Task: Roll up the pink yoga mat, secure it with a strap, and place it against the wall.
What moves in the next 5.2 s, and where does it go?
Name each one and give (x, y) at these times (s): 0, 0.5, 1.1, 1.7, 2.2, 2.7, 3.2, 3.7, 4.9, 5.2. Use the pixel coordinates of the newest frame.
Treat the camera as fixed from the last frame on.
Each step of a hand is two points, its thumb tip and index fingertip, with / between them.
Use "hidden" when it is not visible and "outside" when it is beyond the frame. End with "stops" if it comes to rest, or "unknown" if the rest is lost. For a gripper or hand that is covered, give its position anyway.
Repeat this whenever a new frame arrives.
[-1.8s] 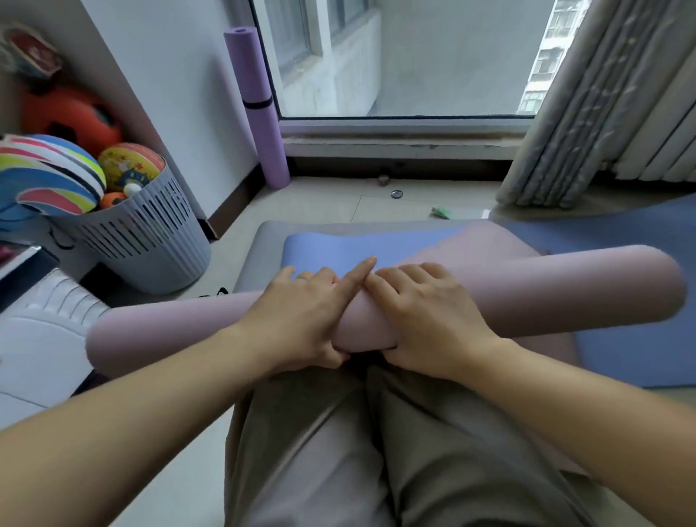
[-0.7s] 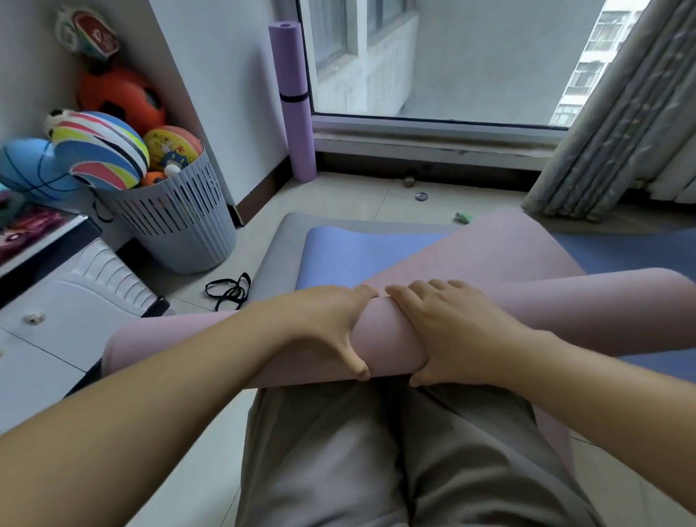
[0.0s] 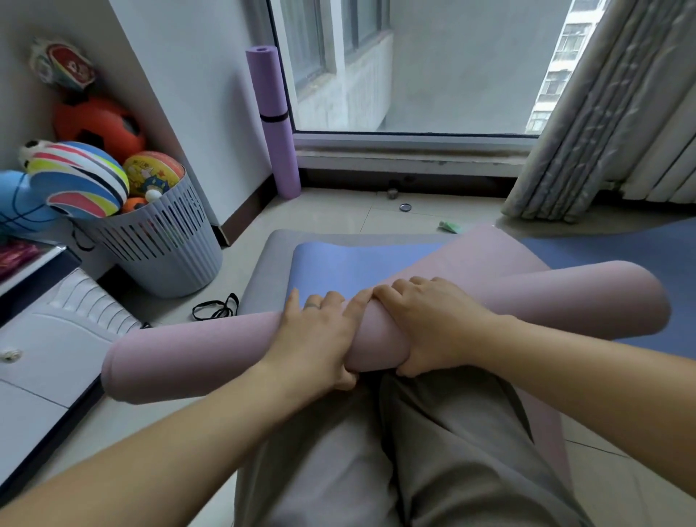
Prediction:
pink yoga mat: (383, 328) (387, 368) (392, 335) (381, 363) (385, 342) (375, 302) (380, 364) (376, 340) (381, 352) (377, 342)
left hand: (355, 364)/(372, 277) (368, 408)/(389, 324) (363, 380)/(384, 289) (341, 399)/(371, 305) (357, 384)/(373, 291) (358, 343)/(358, 265) (359, 417)/(373, 312) (353, 382)/(364, 285) (369, 396)/(384, 306) (374, 392)/(375, 281)
right hand: (393, 366)/(378, 299) (406, 424)/(381, 343) (404, 381)/(377, 302) (391, 414)/(367, 329) (391, 389)/(377, 313) (387, 344)/(366, 266) (394, 404)/(367, 333) (385, 391)/(368, 311) (400, 418)/(365, 309) (390, 398)/(362, 309)

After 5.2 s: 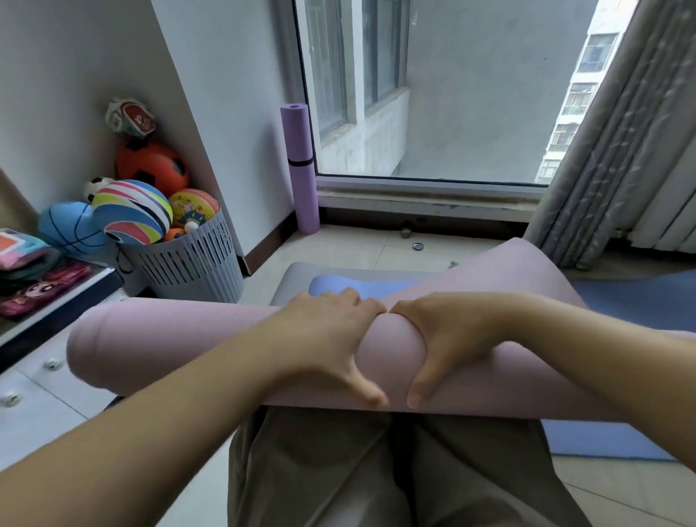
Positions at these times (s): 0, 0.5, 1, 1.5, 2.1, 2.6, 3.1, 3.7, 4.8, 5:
pink yoga mat: (391, 356) (390, 341) (398, 407) (396, 370) (389, 323) (386, 375) (378, 307) (389, 377) (390, 366) (384, 357)
left hand: (388, 397)/(391, 305) (371, 378)/(394, 287) (377, 446)/(400, 353) (378, 416)/(389, 323) (367, 349)/(386, 267) (369, 399)/(379, 334) (367, 336)/(370, 253) (377, 395)/(384, 341) (379, 391)/(382, 321) (378, 396)/(379, 314)
right hand: (402, 402)/(379, 329) (395, 389)/(386, 301) (412, 463)/(391, 363) (416, 417)/(391, 334) (399, 364)/(388, 281) (408, 438)/(374, 332) (392, 344)/(379, 274) (406, 435)/(380, 340) (404, 414)/(381, 332) (397, 387)/(377, 327)

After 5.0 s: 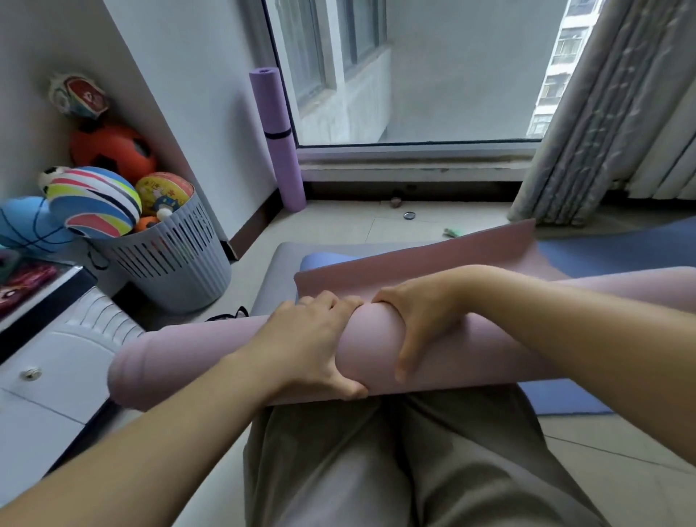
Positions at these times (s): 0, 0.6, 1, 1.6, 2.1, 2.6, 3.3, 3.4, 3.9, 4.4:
pink yoga mat: (376, 343) (381, 373) (379, 347) (372, 369) (372, 350) (383, 380) (373, 343) (375, 342) (380, 372) (373, 340)
left hand: (372, 388)/(368, 295) (367, 424)/(368, 326) (363, 396)/(365, 294) (348, 417)/(362, 316) (368, 390)/(367, 288) (376, 426)/(360, 330) (360, 392)/(358, 288) (359, 389)/(361, 281) (362, 418)/(355, 325) (356, 390)/(345, 289)
right hand: (392, 376)/(368, 309) (394, 422)/(361, 319) (400, 384)/(365, 304) (394, 424)/(358, 304) (389, 405)/(360, 297) (404, 452)/(375, 333) (398, 401)/(373, 301) (398, 394)/(369, 293) (407, 432)/(381, 332) (414, 412)/(385, 302)

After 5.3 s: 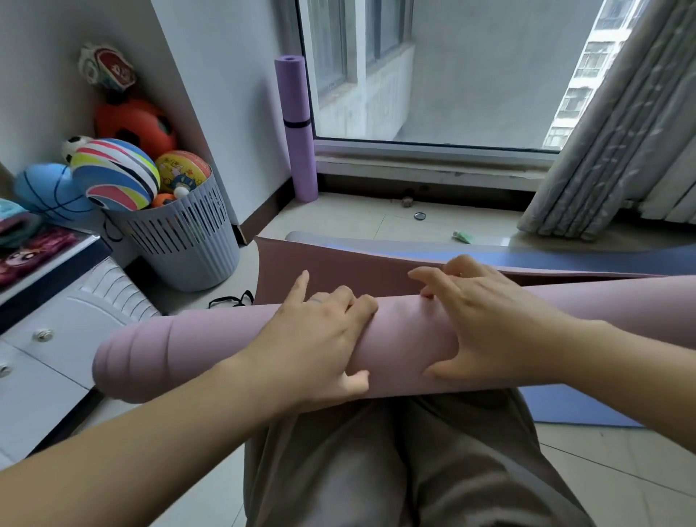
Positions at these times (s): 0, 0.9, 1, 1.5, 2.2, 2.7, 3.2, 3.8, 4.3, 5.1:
pink yoga mat: (400, 341) (398, 345) (401, 345) (400, 311) (427, 278) (458, 109) (410, 215) (408, 212) (409, 185) (409, 190)
left hand: (380, 363)/(383, 293) (363, 385)/(377, 296) (368, 379)/(386, 290) (407, 356)/(387, 260) (434, 281)/(410, 242) (403, 95)/(406, 122) (370, 186)/(374, 206) (374, 168)/(380, 163) (367, 54)/(386, 162) (394, 136)/(384, 167)
right hand: (418, 375)/(401, 271) (418, 388)/(392, 296) (419, 379)/(397, 289) (406, 345)/(407, 276) (502, 250)/(477, 281) (438, 138)/(485, 119) (463, 169)/(424, 206) (449, 173)/(448, 183) (487, 51)/(426, 146) (431, 105)/(415, 136)

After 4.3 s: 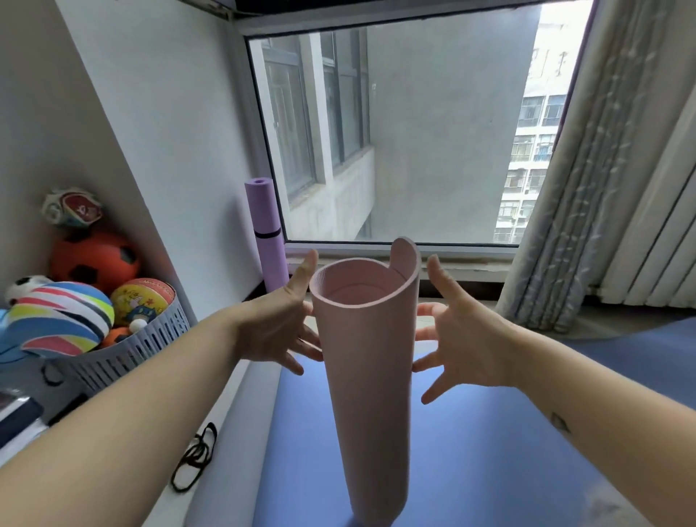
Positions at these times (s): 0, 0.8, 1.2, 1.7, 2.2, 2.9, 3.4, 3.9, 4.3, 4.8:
pink yoga mat: (370, 375) (371, 375) (375, 385) (367, 391) (369, 395) (378, 419) (370, 421) (373, 425) (372, 442) (371, 449)
left hand: (315, 250)/(346, 331) (350, 315)/(344, 339) (355, 334)/(352, 354) (363, 349)/(358, 379) (378, 348)/(358, 353) (363, 365)/(365, 333) (350, 370)/(360, 344) (361, 366)/(365, 323) (361, 377)/(373, 349) (375, 374)/(383, 340)
right hand: (430, 262)/(385, 319) (384, 293)/(373, 310) (385, 306)/(372, 326) (379, 329)/(364, 348) (386, 331)/(362, 357) (404, 325)/(361, 370) (377, 338)/(356, 381) (355, 368)/(355, 387) (391, 348)/(380, 327) (401, 408)/(368, 376)

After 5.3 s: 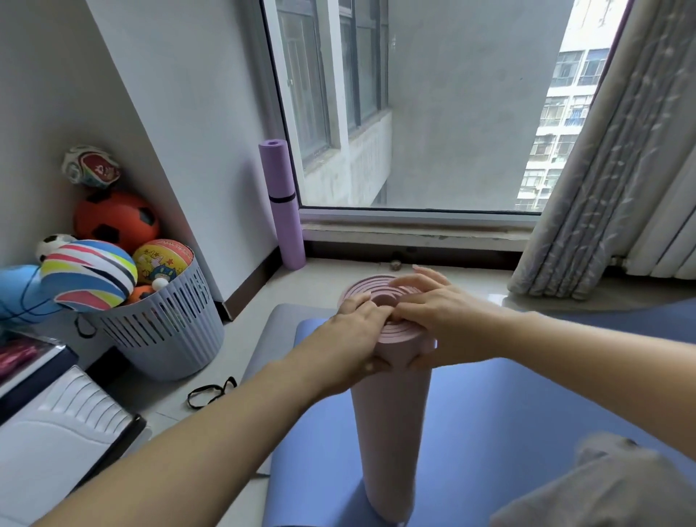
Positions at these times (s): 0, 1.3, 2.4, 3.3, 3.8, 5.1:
pink yoga mat: (389, 391) (252, 373) (288, 343) (417, 388) (422, 459) (410, 483)
black elastic strap: (221, 391) (201, 392) (193, 391) hidden hidden (378, 318)
left hand: (390, 356)/(396, 297) (194, 407)/(191, 394) (206, 340)/(206, 345) (391, 316)/(389, 328) (415, 357)/(400, 366) (355, 299)/(369, 299)
right hand: (405, 367)/(391, 318) (197, 366)/(196, 355) (225, 330)/(229, 313) (444, 375)/(401, 314) (453, 460)/(409, 377) (391, 312)/(407, 298)

